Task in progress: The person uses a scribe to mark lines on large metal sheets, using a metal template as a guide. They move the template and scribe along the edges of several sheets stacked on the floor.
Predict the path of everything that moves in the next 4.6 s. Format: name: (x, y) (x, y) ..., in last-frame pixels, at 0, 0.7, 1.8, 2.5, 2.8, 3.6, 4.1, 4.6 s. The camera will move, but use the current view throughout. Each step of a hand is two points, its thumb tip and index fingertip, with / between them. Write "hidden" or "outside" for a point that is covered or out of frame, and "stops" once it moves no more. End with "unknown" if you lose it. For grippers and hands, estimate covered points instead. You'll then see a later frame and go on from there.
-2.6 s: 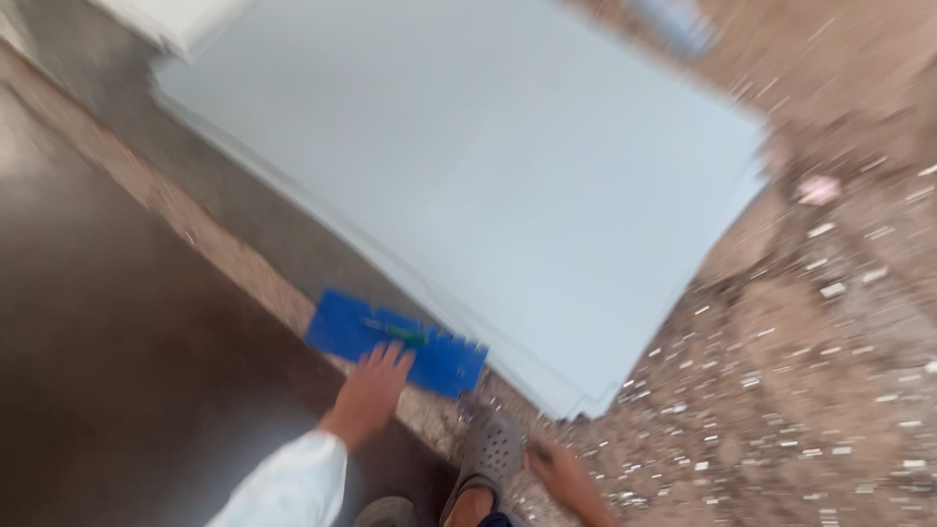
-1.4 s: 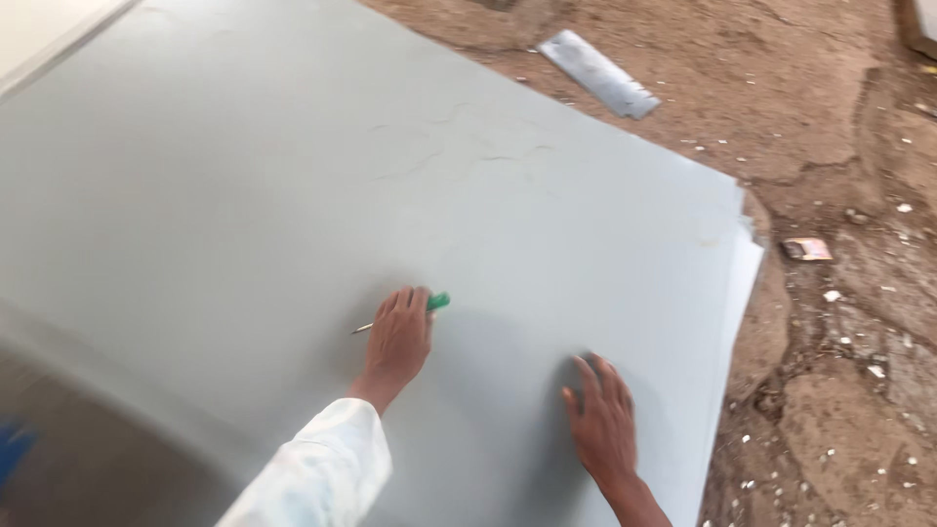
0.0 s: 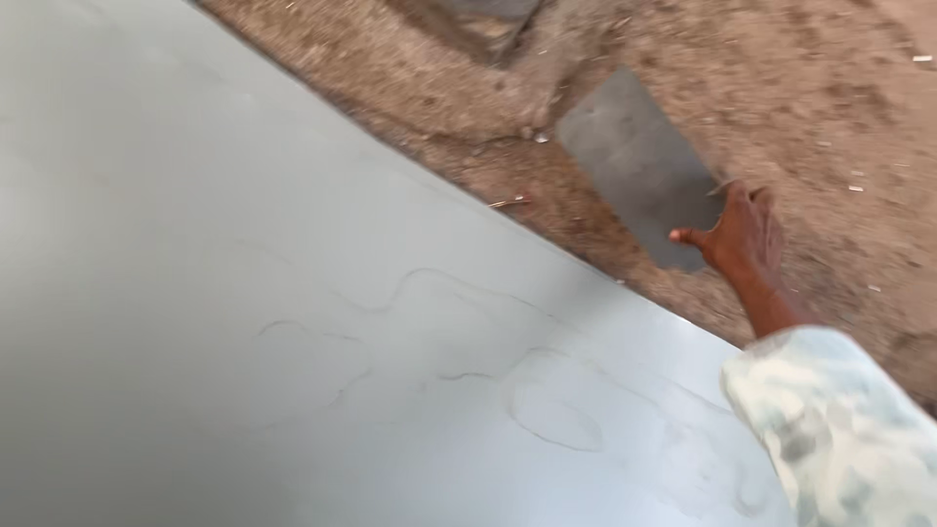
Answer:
grey notched metal template: (644, 170) outside outside outside outside outside outside outside
left hand: (358, 479)/(358, 457) outside/(314, 503) outside outside outside outside outside outside
right hand: (665, 251)/(726, 204) outside outside outside outside outside outside outside

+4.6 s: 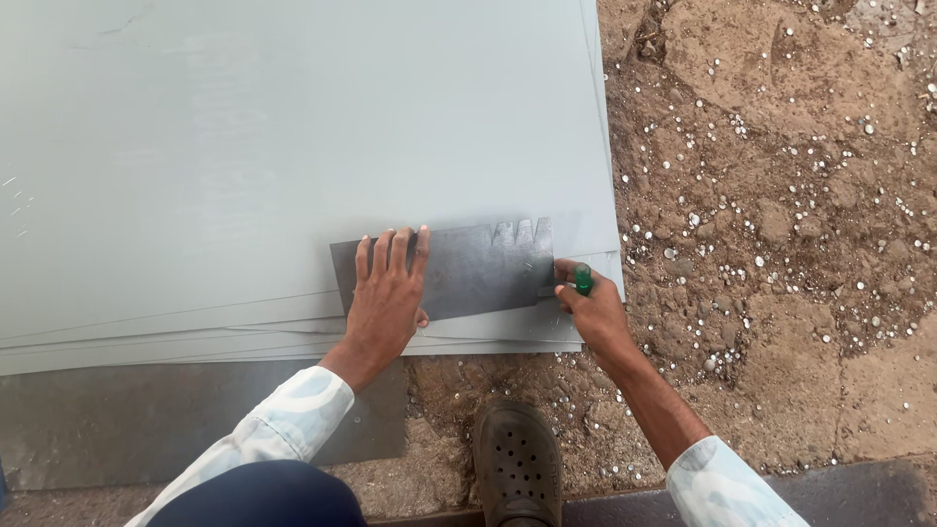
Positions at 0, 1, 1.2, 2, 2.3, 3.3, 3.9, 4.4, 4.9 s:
green-handled scribe: (581, 283) (633, 269) (673, 261) (644, 223) (640, 261) (634, 272) (616, 286) (607, 285) (607, 286)
grey notched metal template: (444, 272) (463, 219) (447, 219) (449, 224) (435, 247) (482, 252) (493, 256) stops
large pale grey metal sheet: (300, 146) (300, 146) (300, 146) (287, 164) (289, 176) (315, 184) (297, 190) stops
left hand: (418, 316)/(422, 231) (425, 248)/(434, 239) (437, 288)/(431, 263) (354, 269)/(359, 212) (341, 266)/(342, 209) (404, 289)/(387, 236) (387, 276)/(397, 242) (383, 313)/(395, 241) (375, 298)/(399, 241)
right hand: (561, 290)/(557, 268) (603, 272)/(593, 257) (643, 258)/(636, 246) (619, 229)/(625, 242) (611, 261)/(616, 273) (609, 281)/(613, 276) (605, 286)/(611, 278) (597, 282)/(602, 277) (597, 282)/(602, 277)

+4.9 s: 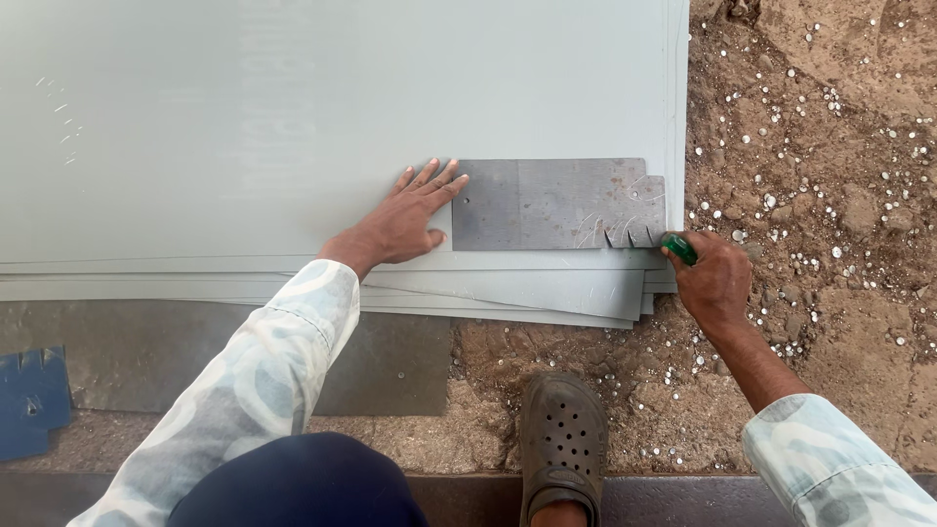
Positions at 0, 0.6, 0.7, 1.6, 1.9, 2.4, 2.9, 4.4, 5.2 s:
green-handled scribe: (678, 249) (678, 246) (677, 245) (674, 262) (770, 223) (695, 194) (687, 194) (701, 236) (682, 252)
grey notched metal template: (558, 205) (562, 201) (562, 199) (569, 197) (565, 187) (561, 188) stops
left hand: (436, 233)/(466, 176) (456, 243)/(473, 173) (456, 243)/(473, 174) (447, 217)/(472, 167) (609, 201)/(596, 191) (619, 203)/(604, 192) (616, 205)/(600, 194) (609, 202)/(590, 196) (618, 198)/(600, 192)
right hand: (668, 243)/(673, 239) (668, 240)/(675, 239) (669, 237)/(673, 239) (682, 256)/(674, 245) (752, 210)/(736, 215) (690, 189)/(683, 207) (678, 184)/(663, 197) (705, 226)/(707, 242) (688, 235)/(670, 253)

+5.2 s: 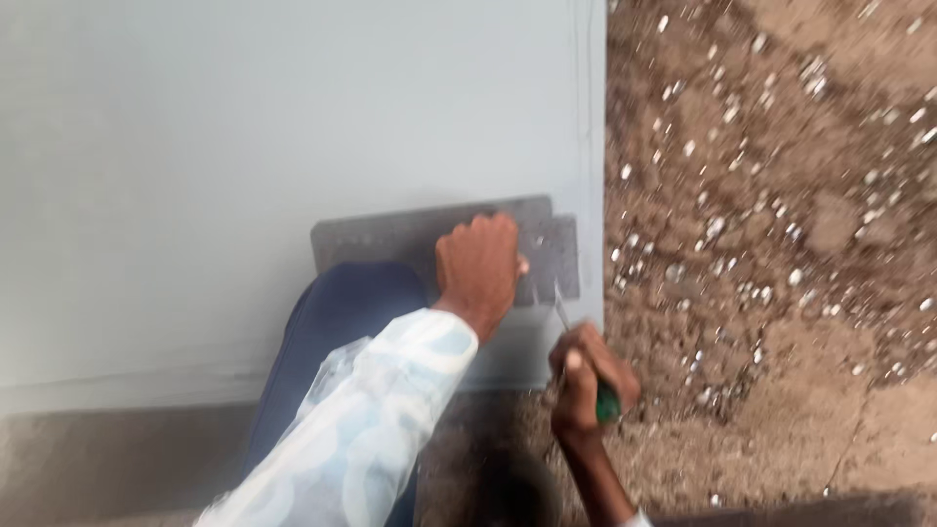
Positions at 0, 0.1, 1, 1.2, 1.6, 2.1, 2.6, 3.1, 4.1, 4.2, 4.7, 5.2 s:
green-handled scribe: (586, 359) (611, 343) (541, 366) (591, 381) (848, 435) (309, 404) (353, 371) (914, 443) (634, 216) (621, 197) (643, 304) (619, 302)
grey notched metal template: (445, 259) (448, 254) (449, 251) (460, 276) (461, 272) (467, 242) (482, 231) (395, 261) (299, 431) (303, 427) (392, 294) (420, 306)
large pale grey metal sheet: (293, 173) (293, 173) (293, 173) (293, 173) (293, 173) (293, 173) (293, 173) (293, 173) (130, 81) stops
left hand: (527, 258)/(504, 253) (526, 262)/(502, 255) (527, 255)/(510, 248) (496, 258)/(500, 242) (368, 288)/(374, 273) (364, 286)/(382, 258) (371, 269)/(395, 231) (304, 264)/(288, 244) (198, 524)/(221, 522) (196, 506)/(216, 502) (266, 241)/(263, 222) (309, 284)/(272, 233)
right hand: (594, 337)/(574, 356) (598, 338)/(577, 351) (536, 343)/(518, 360) (588, 378)/(564, 383) (776, 414)/(767, 429) (286, 381)/(301, 386) (343, 359)/(350, 363) (810, 442)/(836, 426) (647, 158)/(649, 168) (632, 146)/(630, 148) (626, 300)/(623, 279) (596, 311)/(598, 291)

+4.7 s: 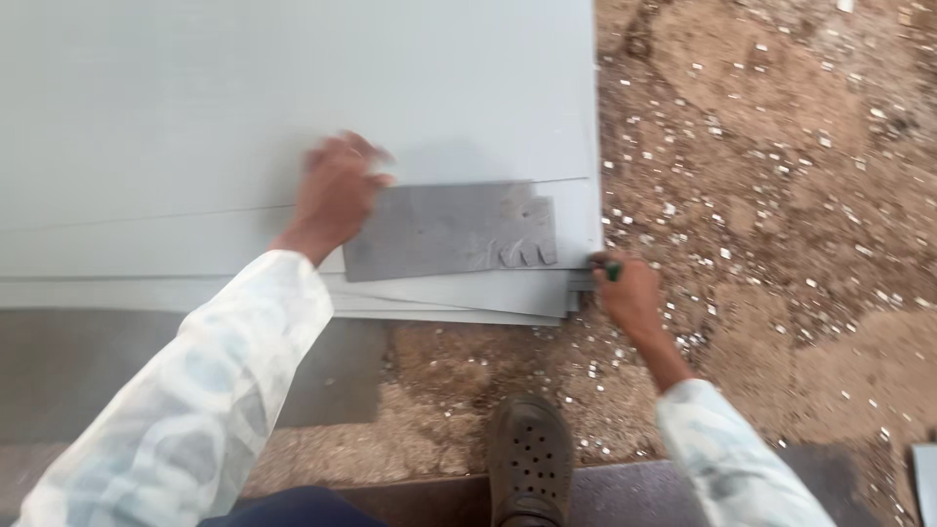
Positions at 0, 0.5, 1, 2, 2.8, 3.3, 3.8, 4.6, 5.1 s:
green-handled scribe: (609, 269) (593, 270) (588, 278) (594, 278) (603, 278) hidden hidden (574, 343) (581, 292)
grey notched metal template: (449, 230) (471, 237) (470, 241) (477, 234) (479, 233) hidden hidden (475, 284) (467, 277)
left hand: (376, 174)/(372, 166) (385, 223)/(373, 177) (379, 209)/(365, 180) (375, 256)/(390, 202) (381, 287)/(398, 209) (488, 275)/(485, 220) (456, 282)/(463, 227) (398, 281)/(410, 264) (516, 291)/(504, 278)
right hand: (598, 266)/(594, 255) (578, 276)/(577, 265) (562, 295)/(572, 259) (577, 273)/(578, 268) (568, 261)/(573, 250) (464, 276)/(473, 241) unknown

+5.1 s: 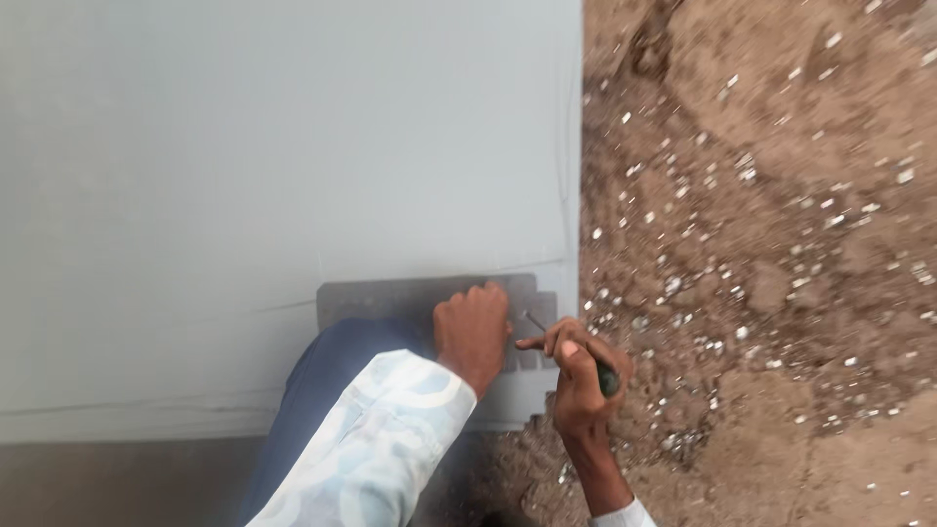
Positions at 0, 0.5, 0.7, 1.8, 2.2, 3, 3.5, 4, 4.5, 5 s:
green-handled scribe: (580, 356) (575, 346) (589, 339) (570, 387) (557, 417) (759, 421) (297, 454) (354, 420) (729, 373) (643, 184)
grey notched metal template: (436, 324) (434, 338) (439, 327) (431, 312) (434, 332) (462, 321) (446, 309) (470, 290) (356, 448) (344, 479)
large pale grey metal sheet: (283, 154) (283, 154) (283, 154) (283, 154) (283, 154) (283, 154) (283, 154) (283, 154) (283, 154) (222, 100)
left hand: (505, 324)/(489, 310) (498, 323)/(485, 314) (501, 323)/(487, 313) (510, 316)/(490, 305) (508, 318)/(493, 309) (370, 313)/(377, 308) (358, 338)/(366, 312) (380, 304)/(397, 265) (283, 411)/(292, 393) (345, 360)/(356, 336)
right hand: (570, 347)/(557, 368) (557, 333)/(547, 344) (571, 328)/(566, 344) (570, 380)/(559, 401) (553, 401)/(545, 424) (716, 395)/(695, 402) (278, 441)/(285, 438) (342, 408)/(350, 411) (674, 349)/(659, 352) (601, 166)/(614, 163)

